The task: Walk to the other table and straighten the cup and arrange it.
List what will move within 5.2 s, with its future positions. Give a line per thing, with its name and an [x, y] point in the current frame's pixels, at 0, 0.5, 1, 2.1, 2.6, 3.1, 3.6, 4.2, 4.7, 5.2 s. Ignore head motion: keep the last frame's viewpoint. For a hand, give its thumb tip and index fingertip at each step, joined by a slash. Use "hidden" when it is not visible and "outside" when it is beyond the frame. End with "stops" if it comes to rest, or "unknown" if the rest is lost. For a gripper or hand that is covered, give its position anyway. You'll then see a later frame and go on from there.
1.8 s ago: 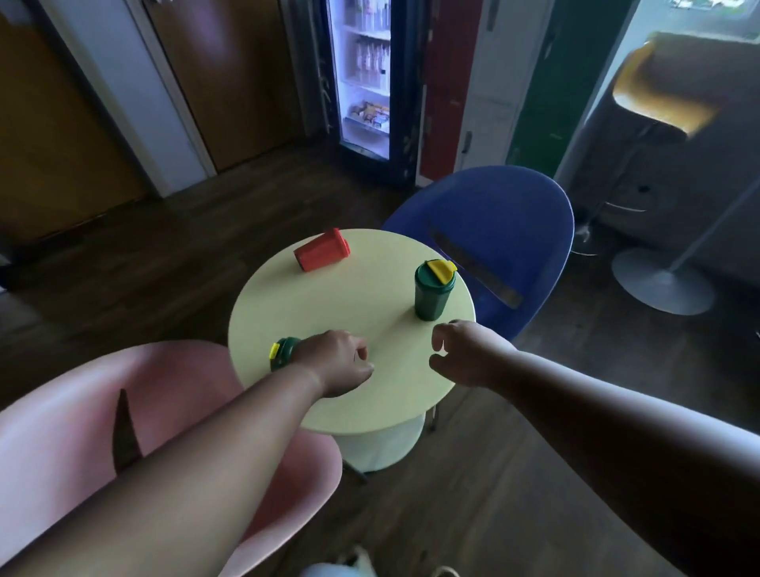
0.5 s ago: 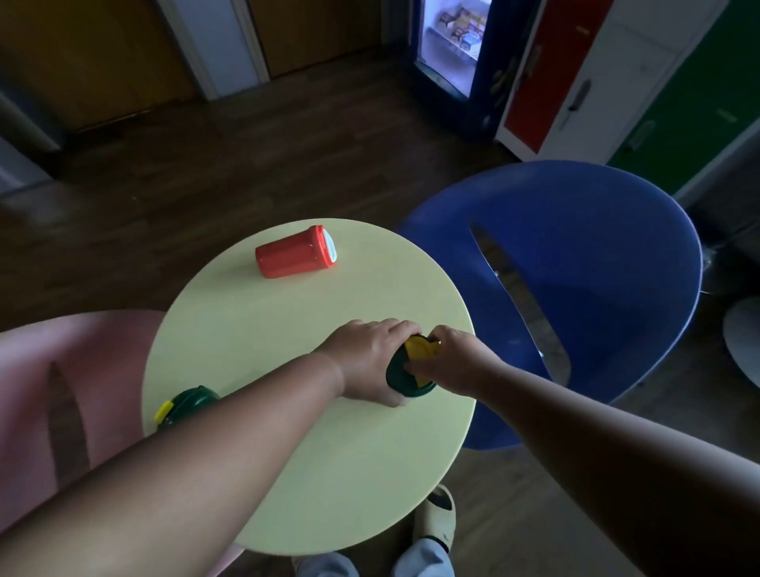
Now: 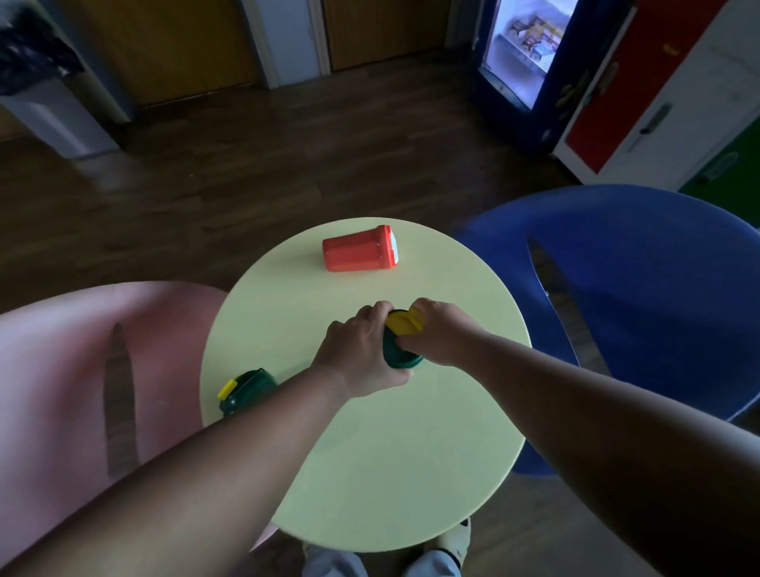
green cup with yellow lid flap: [249, 394] [249, 394] [269, 418] [313, 369] [334, 357] [341, 351] [332, 354] stops
red cup with white lid flap: [360, 250] [360, 250] [360, 250] [360, 250] [360, 250] [360, 250] [360, 250] [377, 248] [354, 266] [345, 292]
left hand: [410, 369]/[390, 317] [384, 362]/[359, 299] [244, 394]/[224, 373] [330, 388]/[293, 348] [354, 388]/[322, 333] [364, 385]/[330, 329] [346, 277]/[335, 264] [374, 269]/[374, 231] [351, 296]/[347, 248] [344, 322]/[339, 271]
right hand: [400, 338]/[411, 323] [390, 330]/[398, 295] [269, 378]/[264, 371] [317, 358]/[324, 337] [343, 353]/[339, 331] [345, 344]/[340, 324] [391, 259]/[390, 258] [394, 239]/[394, 232] [368, 255]/[366, 244] [354, 272]/[355, 264]

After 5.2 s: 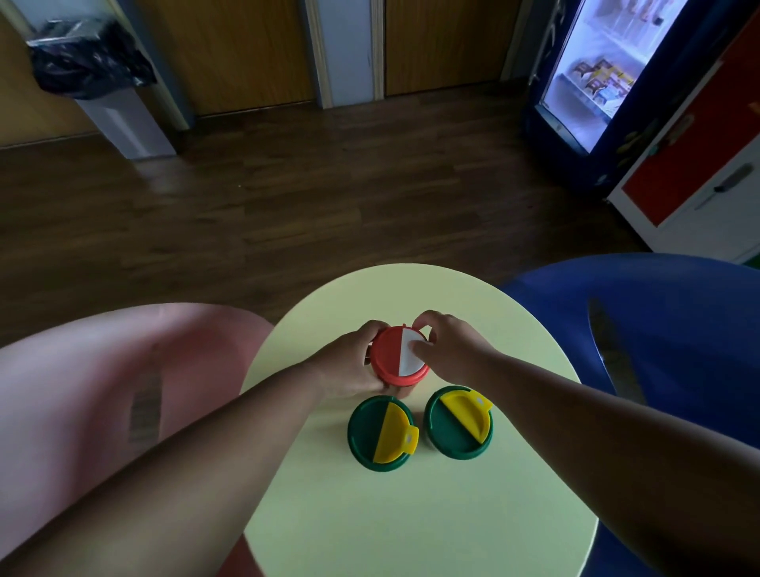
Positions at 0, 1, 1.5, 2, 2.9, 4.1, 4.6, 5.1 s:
green cup with yellow lid flap: [382, 433] [382, 433] [390, 431] stops
red cup with white lid flap: [399, 357] [403, 362] [393, 366] [403, 373] [410, 370] [408, 371] [412, 369] [414, 368]
left hand: [396, 392]/[394, 331] [384, 404]/[377, 363] [407, 474]/[384, 391] [410, 476]/[388, 394] [417, 476]/[389, 402] [405, 483]/[396, 400] [418, 479]/[399, 394] [401, 473]/[394, 386]
right hand: [412, 337]/[412, 326] [411, 366]/[412, 322] [390, 392]/[373, 339] [400, 399]/[381, 343] [402, 361]/[416, 335] [409, 366]/[413, 335] [411, 364]/[413, 327] [415, 364]/[406, 326]

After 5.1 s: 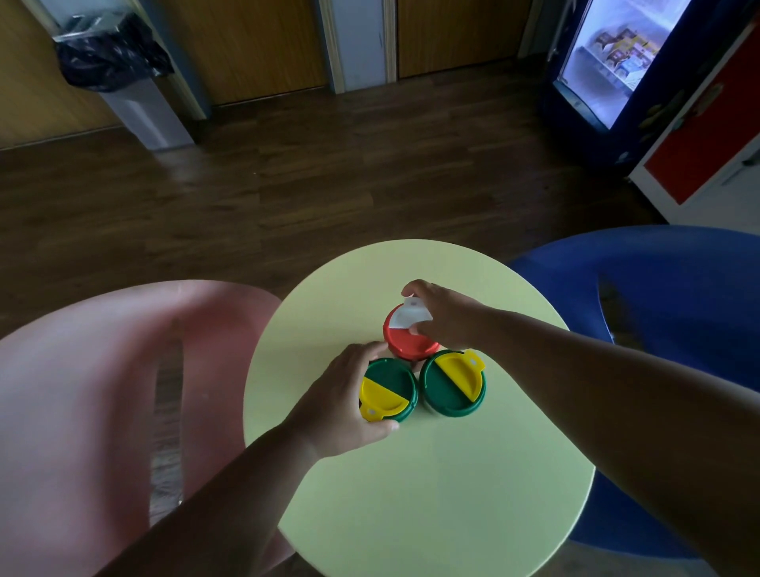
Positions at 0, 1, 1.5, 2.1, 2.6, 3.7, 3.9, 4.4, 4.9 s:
left hand: [395, 425]/[389, 346] [395, 422]/[394, 345] [395, 420]/[394, 343] [396, 418]/[395, 340] [397, 418]/[392, 340] [399, 398]/[388, 339] [383, 367]/[382, 345] [344, 358]/[340, 347] [94, 576]/[92, 568]
right hand: [412, 329]/[405, 294] [424, 335]/[428, 302] [444, 365]/[445, 349] [444, 425]/[448, 342] [439, 422]/[449, 345] [430, 383]/[450, 332] [441, 353]/[449, 324] [424, 342]/[426, 336] [165, 487]/[171, 477]

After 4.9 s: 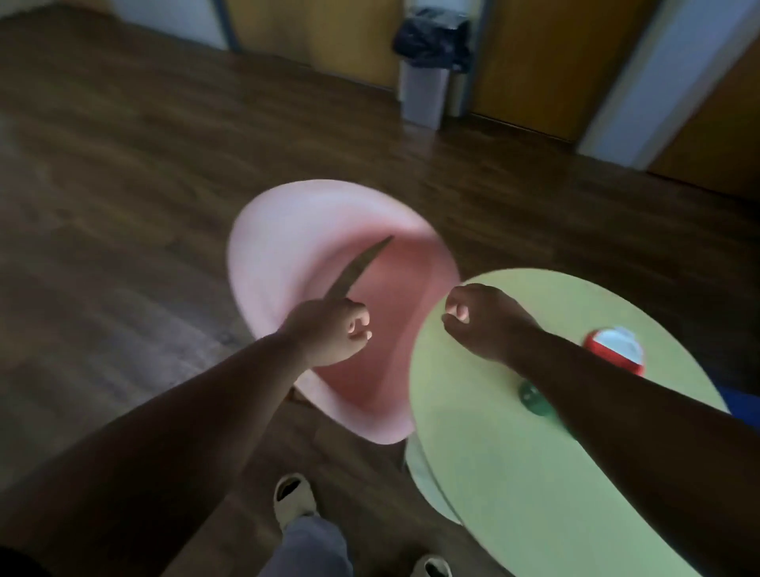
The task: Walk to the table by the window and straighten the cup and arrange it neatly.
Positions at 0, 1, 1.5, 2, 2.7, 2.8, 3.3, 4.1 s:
left hand: [371, 331]/[364, 328] outside outside unknown
right hand: [446, 315]/[447, 313] outside outside unknown

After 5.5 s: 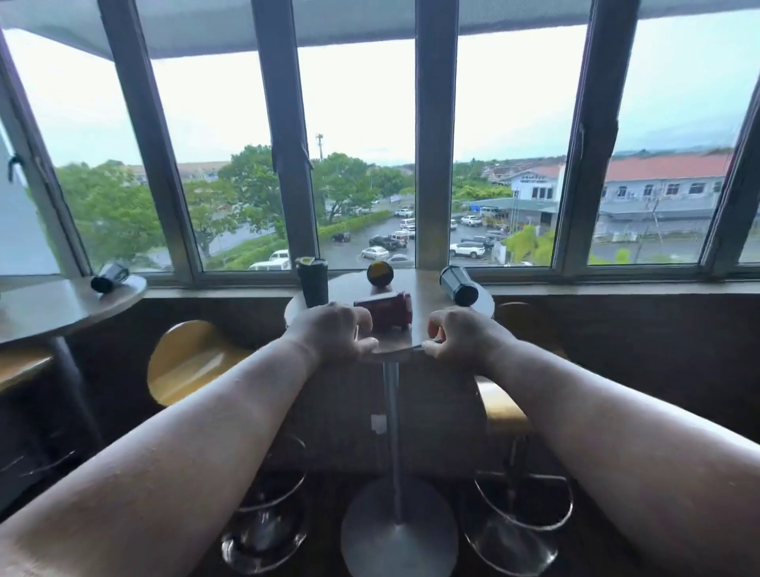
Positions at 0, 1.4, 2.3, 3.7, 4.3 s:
red cup with white lid flap: [384, 313] [390, 283] [384, 287] stops
green cup with yellow lid flap: [313, 282] [313, 282] [313, 282] [339, 283] [356, 284]
left hand: [378, 337]/[369, 326] [391, 296]/[384, 271] [374, 279]/[365, 255] [338, 273]/[332, 257] [361, 269]/[349, 256]
right hand: [423, 342]/[428, 336] [389, 276]/[388, 268] [358, 250]/[369, 253] [342, 259]/[339, 259] [358, 258]/[353, 258]

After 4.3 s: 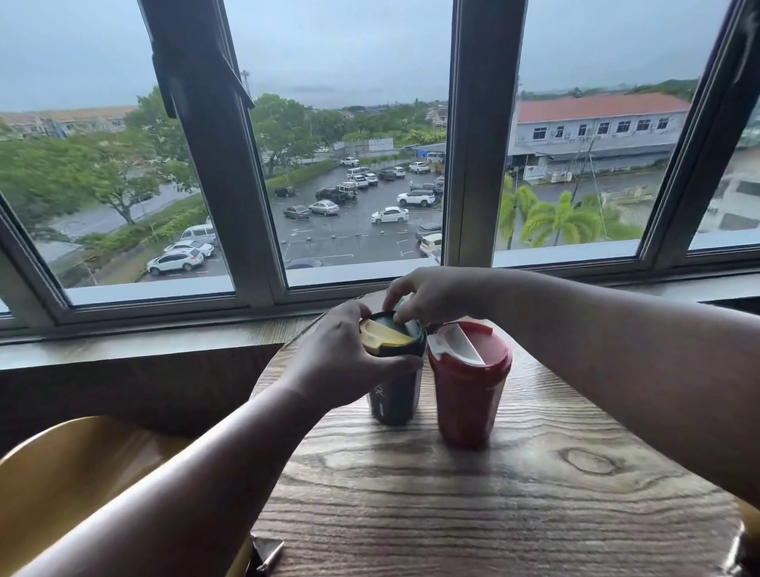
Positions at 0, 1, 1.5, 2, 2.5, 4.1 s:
green cup with yellow lid flap: hidden [419, 302] [421, 301] [434, 302] [429, 303] [435, 305]
left hand: [419, 360]/[379, 318] [410, 320]/[398, 306] [408, 304]/[404, 289] [416, 281]/[409, 291] [404, 284]/[402, 301] [415, 281]/[398, 295]
right hand: [395, 316]/[380, 312] [431, 316]/[429, 298] [425, 293]/[425, 290] [429, 272]/[437, 283] [424, 278]/[430, 296] [436, 280]/[450, 299]

